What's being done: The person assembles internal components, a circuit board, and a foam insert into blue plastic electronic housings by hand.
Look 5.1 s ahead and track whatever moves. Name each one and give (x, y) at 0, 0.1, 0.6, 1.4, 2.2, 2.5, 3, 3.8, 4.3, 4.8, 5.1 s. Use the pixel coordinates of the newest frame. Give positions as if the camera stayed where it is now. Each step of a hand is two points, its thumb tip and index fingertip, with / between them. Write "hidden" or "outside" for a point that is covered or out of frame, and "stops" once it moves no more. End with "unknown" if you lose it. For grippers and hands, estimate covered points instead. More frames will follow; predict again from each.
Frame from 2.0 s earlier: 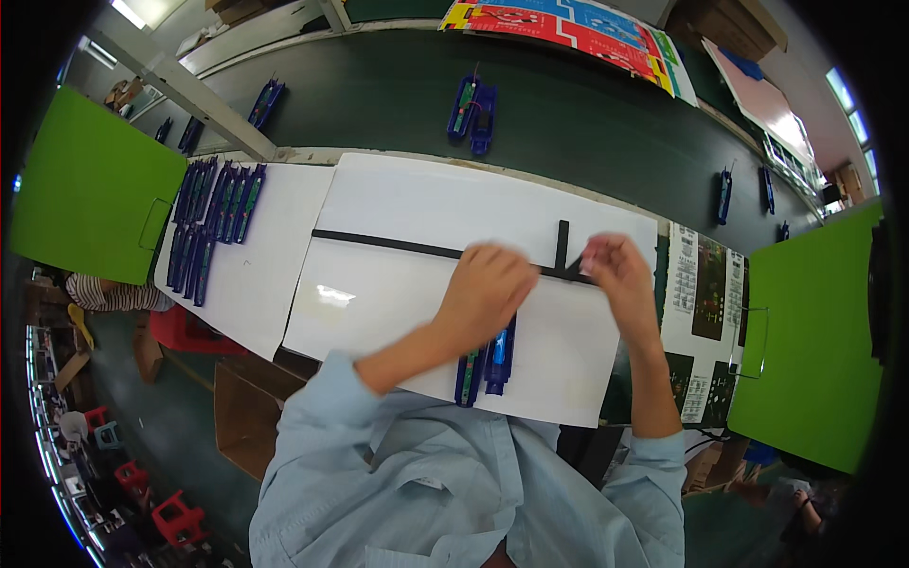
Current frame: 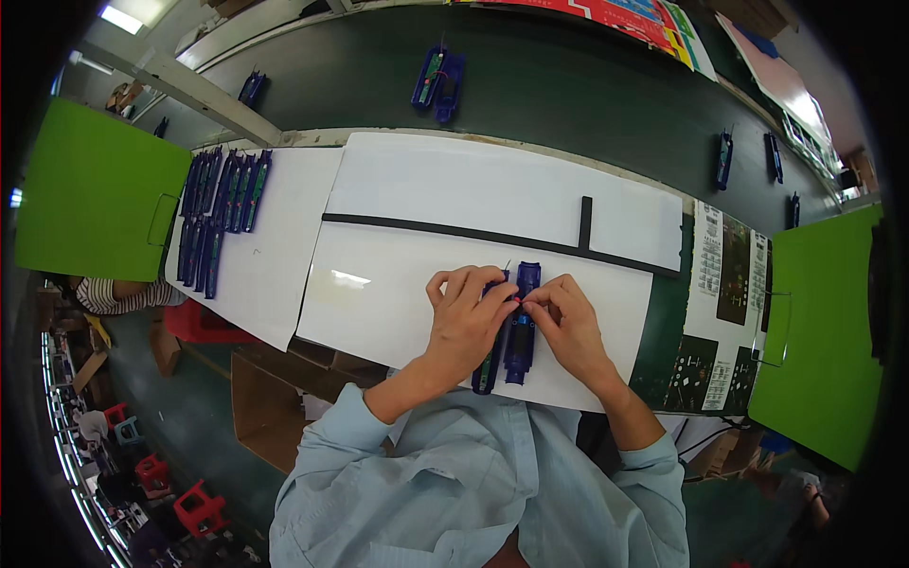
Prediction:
blue housing with circuit board: (491, 335) (494, 334) (495, 318) (493, 326) (494, 330) (494, 329) (504, 291) (497, 84) stops
blue housing with battery: (523, 322) (523, 323) (519, 327) (513, 339) (512, 347) (512, 345) (534, 310) (521, 96) stops
blue housing with circuit board: (724, 160) (724, 160) (724, 160) (724, 160) (724, 160) (724, 160) (724, 160) (724, 160) (676, 122) (515, 308) (514, 319)
blue housing with battery: (774, 158) (774, 158) (774, 158) (774, 158) (774, 158) (774, 158) (774, 158) (774, 158) (725, 134) (546, 314) (544, 315)
small black foam piece: (521, 341) (521, 341) (521, 341) hidden hidden hidden (533, 325) (525, 108) stops
left hand: (507, 304)/(511, 288) (510, 305)/(512, 297) (507, 334)/(503, 319) (490, 373)/(490, 360) (504, 404)/(499, 375) (503, 404)/(499, 375) (498, 366)/(503, 356) (629, 169)/(640, 154) (634, 202)/(644, 196) (506, 367)/(512, 353) (588, 238)/(586, 203)
right hand: (529, 307)/(531, 300) (528, 309)/(530, 303) (521, 321)/(521, 317) (506, 338)/(506, 331) (501, 352)/(502, 352) (504, 355)/(502, 356) (529, 346)/(535, 288) (735, 159)/(758, 148) (688, 204)/(693, 187) (543, 359)/(551, 338) (597, 213)/(601, 184)

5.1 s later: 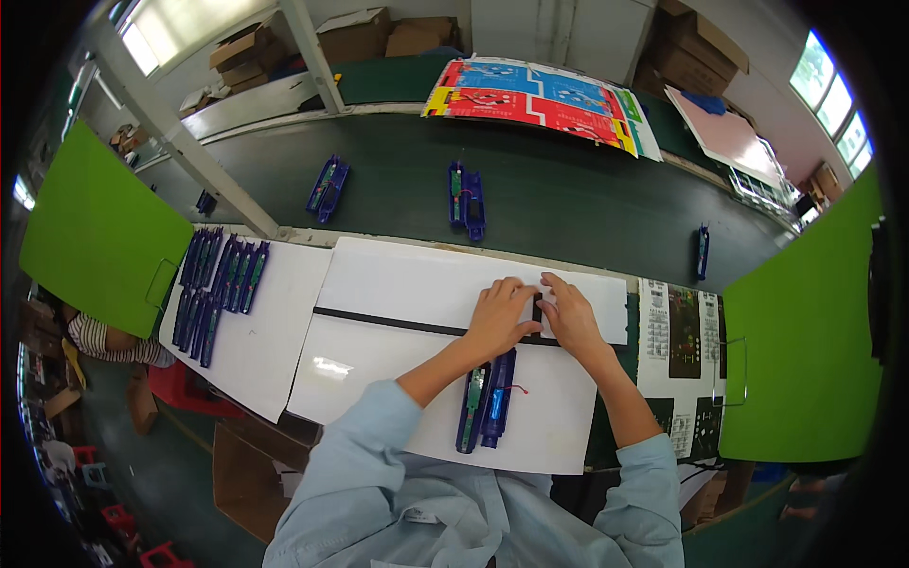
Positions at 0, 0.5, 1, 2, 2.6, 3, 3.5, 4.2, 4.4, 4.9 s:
small black foam piece: (538, 300) (537, 304) (506, 415) (497, 417) stops
left hand: (536, 329)/(533, 299) (541, 329)/(537, 286) (490, 456)/(499, 436) (485, 455)/(497, 442) (482, 455)/(495, 441) (481, 418)/(481, 404) (481, 405)/(480, 397) (470, 433)/(473, 423) (466, 430)/(469, 421) (476, 453)/(473, 438)
right hand: (544, 306)/(546, 281) (541, 311)/(543, 285) (519, 411)/(525, 387) (530, 393)/(542, 366) (508, 401)/(495, 392) (500, 400)/(497, 394) (495, 404)/(494, 399) (482, 414)/(480, 406) (480, 416)/(477, 406) (486, 410)/(486, 404)

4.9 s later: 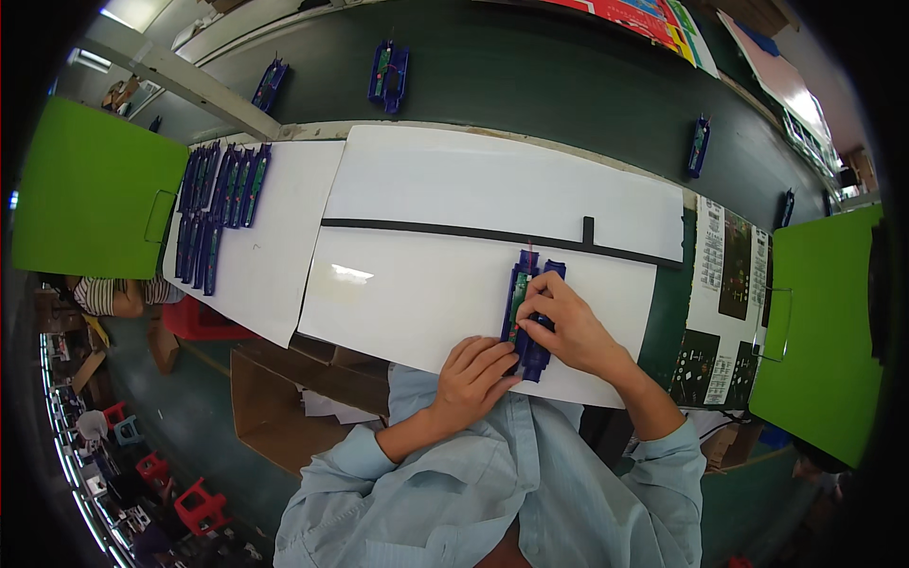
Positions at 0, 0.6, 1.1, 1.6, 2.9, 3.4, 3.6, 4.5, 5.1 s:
blue housing with circuit board: (520, 305) (517, 302) (512, 300) (507, 297) (498, 298) (506, 300) (510, 300) (511, 298) (498, 177)
blue housing with battery: (544, 321) (543, 323) (543, 329) (542, 333) (540, 334) (544, 335) (544, 333) (532, 324) (533, 204)
small black foam piece: (542, 337) (542, 337) (542, 337) (542, 337) (542, 337) (542, 337) (542, 337) (541, 272) (538, 219)
left hand: (511, 374)/(510, 358) (521, 383)/(514, 360) (522, 387)/(515, 361) (520, 388)/(516, 359) (518, 387)/(514, 359) (516, 388)/(510, 363) (515, 388)/(510, 361) (513, 388)/(512, 361) (506, 269)/(498, 253)
right hand: (526, 326)/(527, 318) (525, 337)/(524, 328) (524, 338)/(528, 330) (526, 336)/(528, 327) (522, 338)/(522, 328) (524, 329)/(527, 313) (568, 326)/(576, 310) (519, 340)/(516, 328) (548, 242)/(542, 193)

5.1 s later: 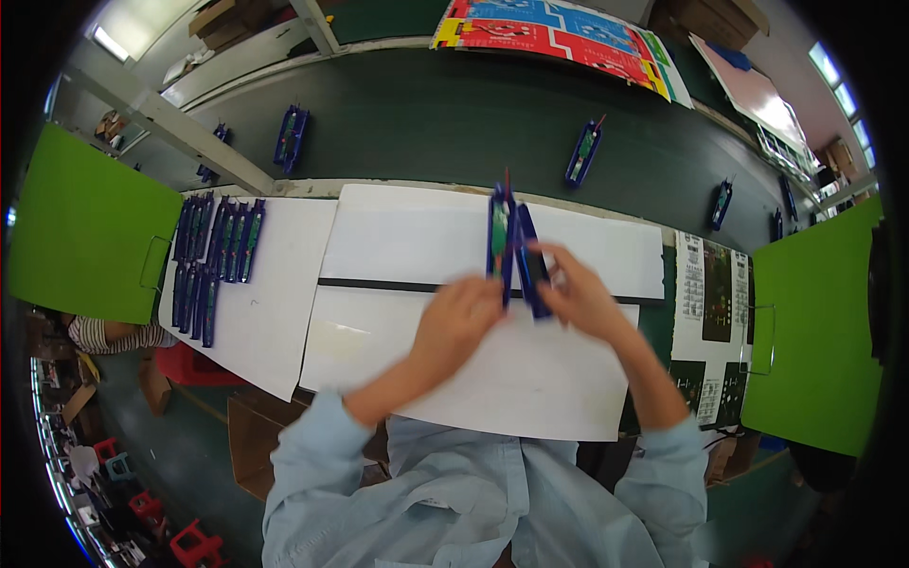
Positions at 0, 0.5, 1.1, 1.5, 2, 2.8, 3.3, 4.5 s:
blue housing with circuit board: (500, 241) (467, 120) stops
blue housing with battery: (531, 261) (490, 124) stops
blue housing with circuit board: (582, 153) (582, 153) (574, 135) (446, 165) (266, 256) (273, 262) stops
blue housing with circuit board: (720, 204) (720, 204) (714, 193) (715, 201) (567, 327) (485, 377) stops
white backing sheet with black foam edge: (490, 241) (490, 241) (490, 241) (490, 241) (490, 241) (495, 230) (508, 224) (311, 458)
small black foam piece: (535, 274) (445, 140) (445, 140) (445, 140) (445, 140) (445, 140) (445, 140) hidden
small black foam piece: (577, 276) (577, 276) (577, 276) (577, 276) (577, 276) (580, 264) (640, 282) (515, 325)
left hand: (506, 317)/(498, 303) (536, 289)/(542, 273) (560, 177)/(561, 151) (440, 208)/(442, 188) (283, 282)/(271, 272) (527, 296)/(520, 280) (548, 254)/(538, 242) (304, 485)/(298, 487)
right hand: (544, 289)/(536, 242) (633, 238)/(629, 226) (684, 199)/(696, 185) (708, 216)/(720, 213) (581, 380)/(597, 365) (571, 270)/(584, 257) (646, 280)/(641, 259) (525, 325)/(518, 308)

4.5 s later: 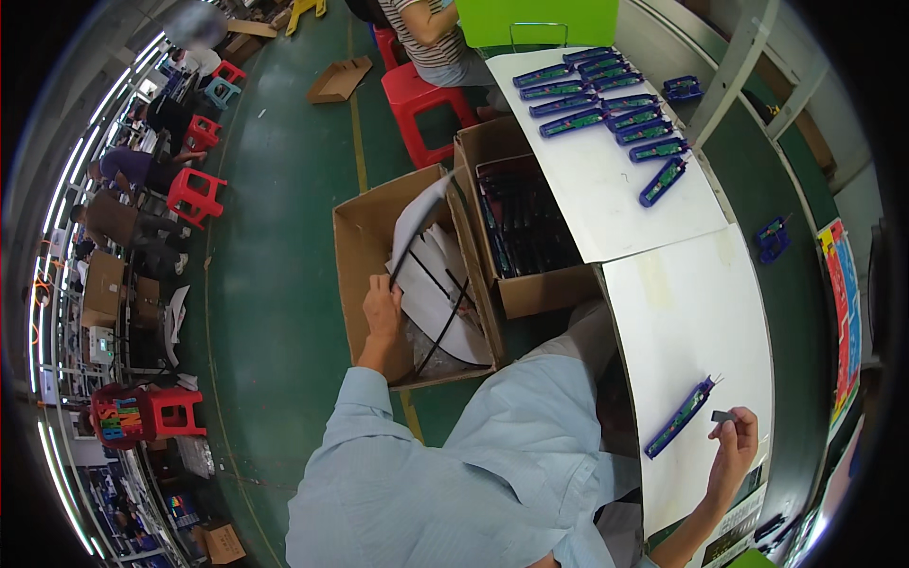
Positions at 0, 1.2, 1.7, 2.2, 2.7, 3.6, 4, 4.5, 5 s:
white backing sheet with black foam edge: (430, 277) (457, 310) (457, 310) hidden hidden hidden hidden hidden hidden
small black foam piece: (721, 416) (681, 294) (706, 317) (709, 329) stops
black foam sheet: hidden hidden hidden outside (549, 540) (550, 532) outside outside (648, 567)
left hand: (396, 284)/(390, 279) (525, 482)/(521, 497) (524, 486)/(520, 498) (521, 481)/(515, 497) (620, 524)/(626, 534) (632, 506)/(638, 519) (585, 540)/(596, 540) outside/(575, 549) (698, 521)/(724, 509)
right hand: (729, 424)/(733, 411) (685, 297)/(682, 294) (711, 333)/(718, 324) (586, 494)/(584, 484) (548, 515)/(550, 524) (539, 516)/(538, 528) outside/(540, 560) outside/(508, 562) outside

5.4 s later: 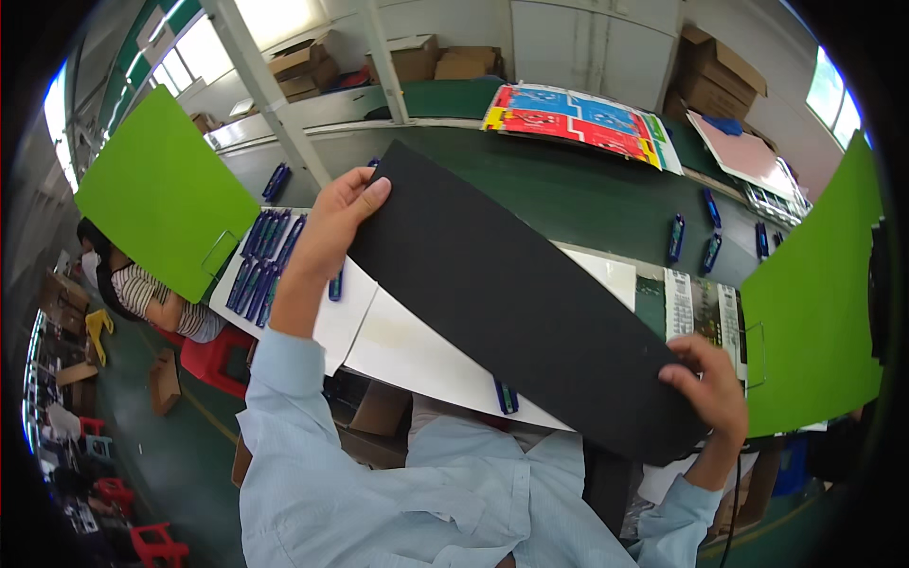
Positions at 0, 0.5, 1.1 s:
black foam sheet: (518, 305) (380, 199) (439, 209)
left hand: (394, 191)/(401, 182) (265, 148)/(283, 141) (378, 212)/(380, 194)
right hand: (660, 380)/(667, 351) (757, 334)/(753, 331) (397, 194)/(386, 169)

